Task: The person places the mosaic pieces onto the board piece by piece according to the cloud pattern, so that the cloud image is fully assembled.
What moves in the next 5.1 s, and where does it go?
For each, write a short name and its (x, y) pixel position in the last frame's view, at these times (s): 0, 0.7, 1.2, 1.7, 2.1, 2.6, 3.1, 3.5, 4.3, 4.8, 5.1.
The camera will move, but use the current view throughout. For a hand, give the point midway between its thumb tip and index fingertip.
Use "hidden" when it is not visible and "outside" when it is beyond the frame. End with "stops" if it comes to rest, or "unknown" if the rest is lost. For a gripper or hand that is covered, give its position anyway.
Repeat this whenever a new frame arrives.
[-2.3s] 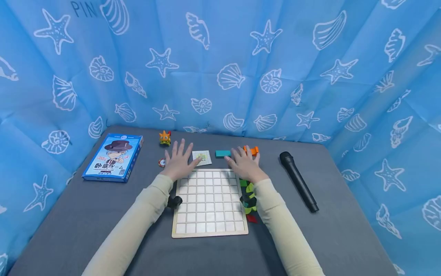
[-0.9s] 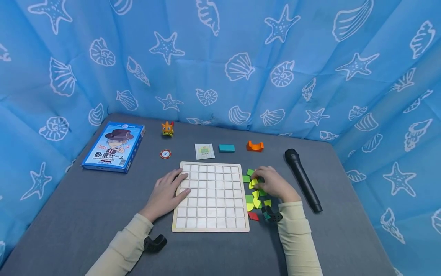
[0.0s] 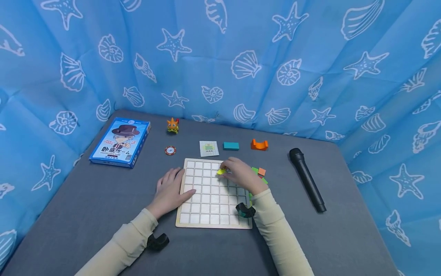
yellow quarter-circle tile: (221, 172) (209, 173) stops
right hand: (225, 174) (212, 174) (210, 174) (209, 175) (210, 174) (210, 174) (233, 163) (264, 167) (266, 171) (265, 171) (260, 168)

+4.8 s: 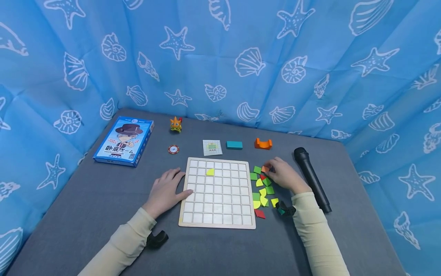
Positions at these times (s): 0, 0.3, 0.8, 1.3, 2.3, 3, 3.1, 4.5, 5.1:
orange square tile: (265, 169) (260, 165) (235, 168) (222, 173) (218, 172) stops
right hand: (269, 170) (264, 168) (239, 170) (228, 173) (222, 173) (253, 180) (256, 182) (261, 191) (264, 191)

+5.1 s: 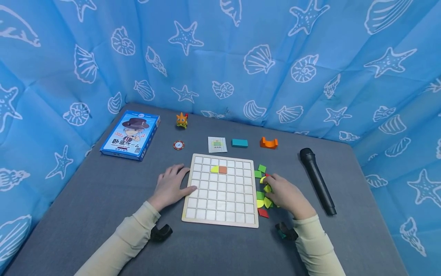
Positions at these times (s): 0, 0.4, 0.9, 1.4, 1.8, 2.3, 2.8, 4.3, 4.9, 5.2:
yellow quarter-circle tile: (267, 189) (266, 188) (266, 189) (266, 189) (265, 189) (265, 188) (263, 185) (231, 170) stops
right hand: (268, 191) (268, 190) (269, 191) (268, 191) (268, 191) (268, 190) (265, 187) (234, 172) (232, 172) (241, 171)

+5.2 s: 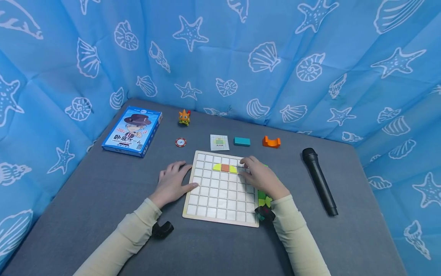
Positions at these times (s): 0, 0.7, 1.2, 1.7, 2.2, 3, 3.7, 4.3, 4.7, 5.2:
yellow quarter-circle tile: (266, 179) (266, 179) (266, 179) (265, 184) (265, 184) (255, 178) (243, 177) stops
right hand: (244, 170) (283, 180) (273, 181) (270, 187) (267, 185) (258, 181) (245, 180) (244, 180) (243, 180) (248, 180)

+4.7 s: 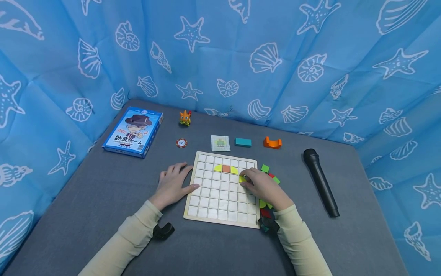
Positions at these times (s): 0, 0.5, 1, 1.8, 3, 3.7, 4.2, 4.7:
yellow quarter-circle tile: (270, 203) (270, 203) (270, 203) (269, 199) (245, 191) (243, 190) stops
right hand: (244, 181) (250, 180) (271, 201) (272, 200) (249, 194) (249, 191) (247, 191) (247, 187)

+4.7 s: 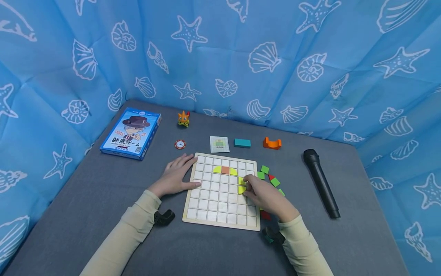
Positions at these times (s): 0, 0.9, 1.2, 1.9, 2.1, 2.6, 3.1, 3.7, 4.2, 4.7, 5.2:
green square tile: (275, 182) (275, 182) (275, 182) (275, 182) (275, 182) (275, 184) (257, 184) (233, 182) stops
right hand: (247, 188) (247, 186) (259, 186) (280, 183) (278, 182) (280, 184) (264, 189) (240, 186) (237, 185) (237, 183) (253, 174)

